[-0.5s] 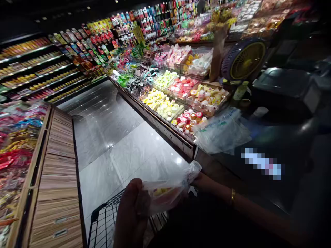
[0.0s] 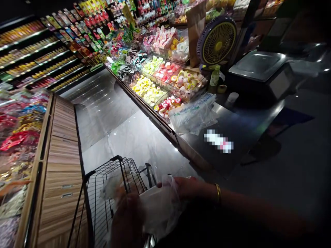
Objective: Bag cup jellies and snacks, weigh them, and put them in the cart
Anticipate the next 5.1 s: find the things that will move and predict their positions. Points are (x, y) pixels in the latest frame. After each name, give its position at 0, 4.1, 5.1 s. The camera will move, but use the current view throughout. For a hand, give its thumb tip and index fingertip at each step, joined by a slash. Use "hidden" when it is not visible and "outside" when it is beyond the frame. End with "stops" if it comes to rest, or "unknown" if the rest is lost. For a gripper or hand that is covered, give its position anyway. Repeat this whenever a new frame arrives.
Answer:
plastic bag of red jellies: (158, 205) (295, 40) (295, 40)
left hand: (139, 196)/(140, 203) (291, 64)/(275, 63) (325, 96)/(310, 100)
right hand: (168, 205)/(160, 194) (321, 77)/(304, 78) (305, 79)/(294, 73)

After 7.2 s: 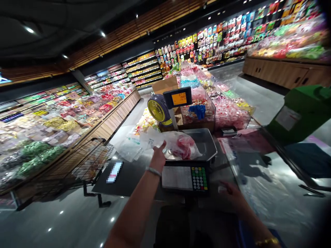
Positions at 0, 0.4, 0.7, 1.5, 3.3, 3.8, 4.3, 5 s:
plastic bag of red jellies: hidden (177, 143) (162, 150) outside (91, 183) (95, 177) (95, 176) (96, 174)
small white price label: (222, 189) (216, 188) (204, 180) hidden hidden hidden hidden hidden
right hand: (221, 190)/(218, 181) (213, 189)/(212, 187) (200, 179)/(200, 169) outside/(117, 230) (105, 166)/(106, 170) (109, 159)/(111, 163) (115, 158)/(119, 161) (116, 164)/(121, 165)

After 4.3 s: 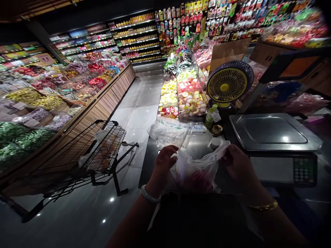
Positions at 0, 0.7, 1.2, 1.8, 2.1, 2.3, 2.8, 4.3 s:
plastic bag of red jellies: (197, 172) (192, 169) (196, 174) (193, 176) (193, 176) (190, 175) (197, 176) (183, 157)
left hand: (178, 157)/(177, 154) (172, 159)/(167, 155) (178, 143)/(182, 152) (206, 155)/(200, 156) (204, 149)/(199, 154) (201, 148)/(198, 150) (196, 152)/(202, 148) (152, 153)/(156, 150)
right hand: (227, 145)/(227, 150) (229, 154)/(227, 154) (220, 145)/(222, 152) (198, 146)/(192, 147) (200, 146)/(196, 147) (199, 152)/(199, 155) (197, 151)/(194, 150) (181, 162)/(176, 150)

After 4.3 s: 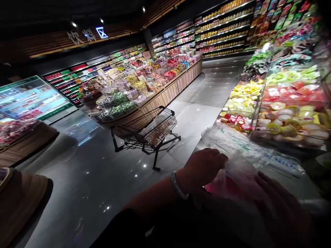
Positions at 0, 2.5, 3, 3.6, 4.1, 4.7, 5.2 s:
plastic bag of red jellies: (237, 182) (151, 127) (151, 127) hidden hidden hidden hidden
clear plastic bag with green print: hidden (212, 128) (219, 125) (221, 118) (207, 111) (197, 87) (202, 77)
right hand: (257, 199)/(255, 179) (191, 135)/(196, 133) (201, 129)/(204, 130) (204, 126)/(206, 125) (198, 118)/(198, 117) (204, 99)/(205, 96) (201, 84)/(199, 83)

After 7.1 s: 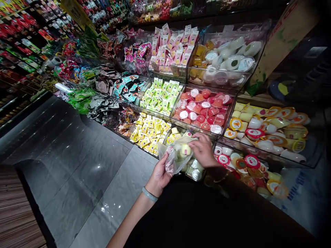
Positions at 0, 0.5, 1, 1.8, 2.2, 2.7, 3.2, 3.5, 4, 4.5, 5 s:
clear plastic bag with green print: (177, 154) (178, 151) (176, 152) (173, 151) (173, 151) (174, 151) (171, 153) stops
jelly cup with yellow lid: hidden hidden hidden hidden hidden hidden (195, 138) (171, 152) hidden hidden hidden
left hand: (169, 152)/(173, 149) (165, 147)/(169, 142) (164, 148)/(169, 145) (161, 150)/(165, 144) stops
right hand: (192, 144)/(189, 146) (196, 153)/(195, 146) (197, 154)/(196, 145) (188, 138)/(185, 136) (193, 138)/(191, 136) (195, 141)/(192, 139) (193, 140)/(193, 133) (171, 156)/(169, 145) (169, 133)/(171, 134) (172, 137)/(170, 135) (173, 164)/(171, 151)

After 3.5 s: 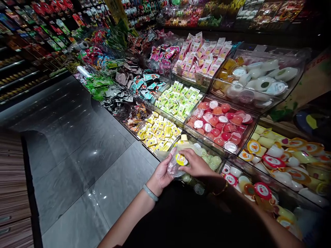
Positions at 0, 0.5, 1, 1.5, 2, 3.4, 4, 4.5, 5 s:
clear plastic bag with green print: (179, 161) (177, 160) (177, 159) (178, 160) (189, 152) (194, 147) stops
jelly cup with yellow lid: (181, 159) hidden hidden hidden hidden (196, 146) (196, 145) hidden hidden
red jelly cup with white lid: hidden hidden hidden hidden hidden hidden (204, 117) (197, 144) (196, 144)
left hand: (173, 154)/(177, 149) (171, 154)/(175, 150) (171, 153)/(175, 148) (168, 153)/(172, 147) (173, 145)/(179, 137) (182, 142)/(185, 138) (182, 138)/(186, 133) (184, 137)/(186, 133) (183, 139)/(186, 136)
right hand: (181, 164)/(180, 152) (179, 138)/(181, 140) (185, 144)/(182, 141) (180, 172)/(179, 157) (209, 152)/(204, 153) (208, 107)/(208, 106) (212, 114)/(210, 116) (215, 114)/(212, 114) (209, 106)/(214, 100)

